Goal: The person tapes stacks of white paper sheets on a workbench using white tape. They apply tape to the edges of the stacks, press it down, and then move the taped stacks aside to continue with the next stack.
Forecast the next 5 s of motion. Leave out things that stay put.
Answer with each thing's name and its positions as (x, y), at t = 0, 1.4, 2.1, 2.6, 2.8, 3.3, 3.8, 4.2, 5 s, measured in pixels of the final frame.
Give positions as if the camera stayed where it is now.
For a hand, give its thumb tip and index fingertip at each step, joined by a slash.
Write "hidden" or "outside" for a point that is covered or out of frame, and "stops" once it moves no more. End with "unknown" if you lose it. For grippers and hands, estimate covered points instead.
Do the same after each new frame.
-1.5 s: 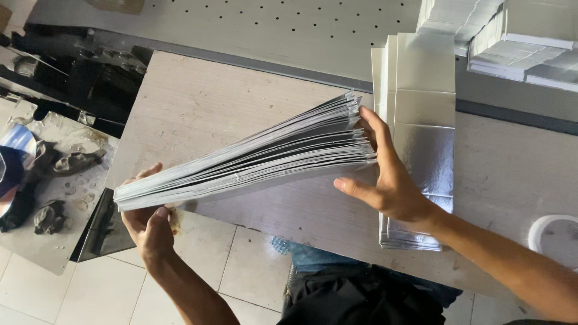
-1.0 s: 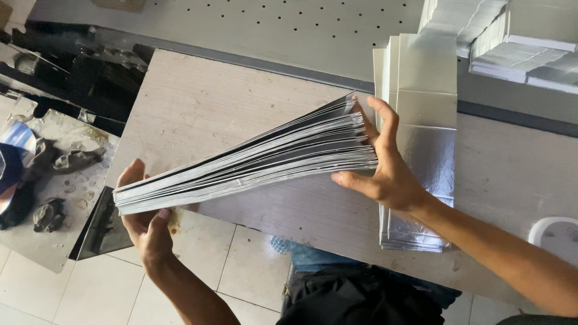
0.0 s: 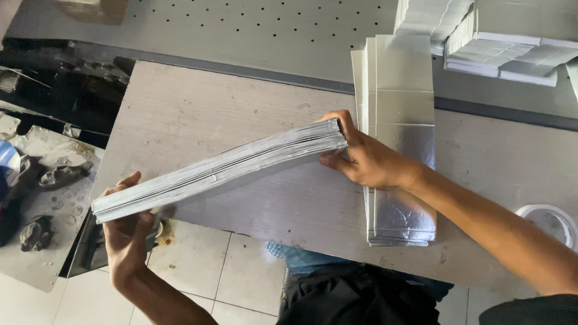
bundle of silver-white sheets: (221, 172) outside outside outside outside outside outside hidden hidden
tall stack of white sheets: (492, 41) (492, 41) (492, 41) (492, 41) (492, 41) (492, 41) (508, 30) (501, 21) (498, 18)
right hand: (320, 160)/(319, 128) outside/(555, 5) outside/(538, 23) (563, 49)/(545, 57) (547, 59)/(501, 71) outside/(516, 53) outside/(564, 36) outside/(575, 3) outside/(561, 80)

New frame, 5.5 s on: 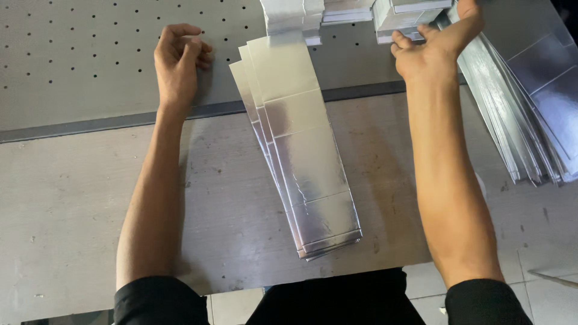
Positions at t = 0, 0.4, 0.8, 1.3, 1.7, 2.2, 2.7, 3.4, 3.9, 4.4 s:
tall stack of white sheets: (293, 16) (293, 16) (293, 16) (293, 16) (293, 16) (293, 16) outside (290, 1) stops
short stack of white sheets: (406, 19) outside stops
left hand: (194, 44)/(200, 34) (194, 43)/(199, 34) (201, 41)/(204, 32) (201, 42)/(204, 32) (198, 43)/(201, 33) (244, 37)/(237, 21) (273, 27)/(264, 11) (270, 31)/(263, 11) (256, 21)/(274, 4) (249, 17)/outside
right hand: (470, 5)/(439, 16) outside (369, 25)/(356, 38) (362, 10)/(343, 28) (336, 12)/(323, 28) (305, 45)/(328, 39) (298, 24)/(325, 33) (326, 32)/(327, 45) (324, 31)/(326, 10) (327, 37)/(323, 9)

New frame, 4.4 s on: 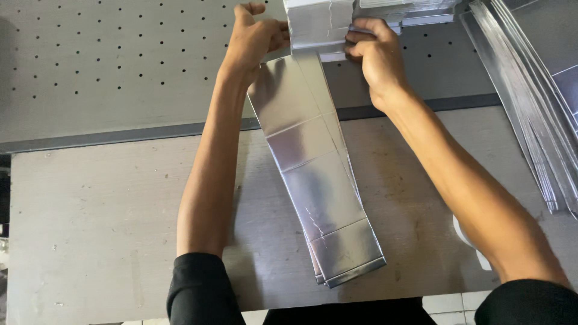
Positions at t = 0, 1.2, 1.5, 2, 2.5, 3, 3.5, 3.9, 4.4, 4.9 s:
tall stack of white sheets: (319, 23) (321, 19) (323, 16) (323, 12) (314, 16) (311, 18) (307, 26) (309, 29) (304, 26) (317, 18)
left hand: (274, 34)/(265, 9) outside outside/(270, 14) outside/(264, 11) outside/(267, 1) (291, 2)/(272, 9) (289, 13)/(263, 14) (290, 16)/(268, 7) (283, 3)/(261, 6) outside
right hand: (352, 53)/(349, 24) outside/(352, 17) outside/(356, 15) (367, 8)/(357, 18) (361, 13)/(353, 23) (334, 23)/(331, 28) (331, 35)/(316, 39) (349, 30)/(341, 30) (351, 5)/(348, 23) (360, 19)/(360, 24)

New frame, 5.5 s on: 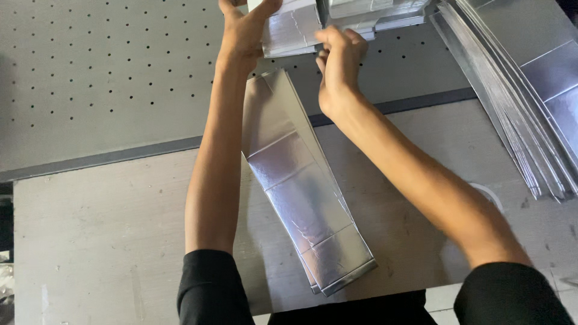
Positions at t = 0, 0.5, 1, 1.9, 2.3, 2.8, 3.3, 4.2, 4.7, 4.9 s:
thin stack of long silver sheets: (298, 181) (298, 181) (303, 184) (310, 215) (311, 198) (313, 210) (310, 197) (315, 196) (316, 190) (311, 187)
tall stack of white sheets: (291, 27) (288, 66) stops
left hand: outside (229, 14)/(236, 5) (247, 131)/(217, 104) (306, 321)/(274, 256) (331, 309)/(306, 273) (272, 263)/(256, 205) (271, 182)/(252, 151) (317, 291)/(285, 235) (266, 185)/(245, 158) (271, 162)/(255, 140)
right hand: (322, 38)/(331, 35) (370, 206)/(357, 171) (353, 240)/(347, 183) (383, 324)/(375, 245) (354, 304)/(359, 254) (387, 227)/(375, 164) (344, 178)/(341, 139) (393, 281)/(375, 214) (373, 159)/(357, 134) (348, 151)/(340, 125)

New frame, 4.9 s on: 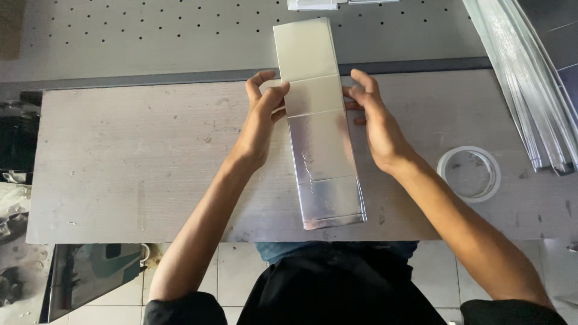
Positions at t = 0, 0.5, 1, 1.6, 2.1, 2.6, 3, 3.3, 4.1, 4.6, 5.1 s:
roll of white tape: (469, 173) (469, 173) (469, 173) (446, 213) (367, 272) (433, 193) (404, 181) (405, 179) (405, 191) (352, 261) (351, 241)
left hand: (285, 84)/(271, 71) (298, 100)/(271, 79) (273, 111)/(261, 86) (309, 266)/(317, 245) (341, 269)/(345, 259) (319, 233)/(288, 197) (315, 222)/(299, 198) (315, 218)/(296, 194) (321, 224)/(298, 192) (341, 281)/(332, 278) (294, 222)/(293, 200)
right hand: (360, 85)/(355, 69) (347, 95)/(358, 68) (401, 105)/(384, 75) (464, 201)/(467, 190) (386, 290)/(374, 260) (364, 233)/(373, 208) (357, 215)/(367, 198) (353, 211)/(364, 193) (375, 220)/(384, 187) (362, 276)/(347, 268) (330, 223)/(341, 234)

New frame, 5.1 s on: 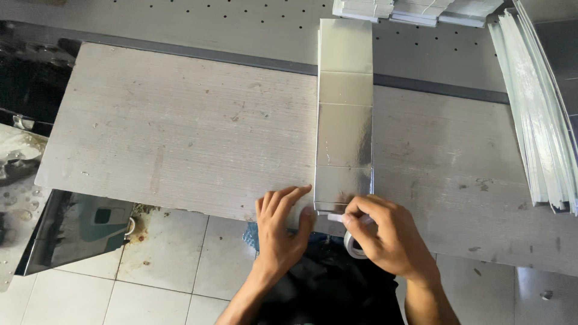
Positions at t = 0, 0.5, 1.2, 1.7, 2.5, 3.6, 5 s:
roll of white tape: (361, 238) (358, 237) (358, 242) (355, 243) hidden (401, 238) (398, 243)
left hand: (309, 211)/(312, 190) (307, 206)/(316, 199) (306, 203)/(323, 200) (320, 203)/(322, 199) (319, 207)/(326, 200) (323, 206)/(330, 200) (370, 204)/(379, 166)
right hand: (344, 217)/(352, 230) (338, 206)/(345, 220) (332, 204)/(338, 216) (331, 204)/(337, 215) (340, 213)/(349, 204) (366, 207)/(393, 217) (385, 201)/(386, 215)

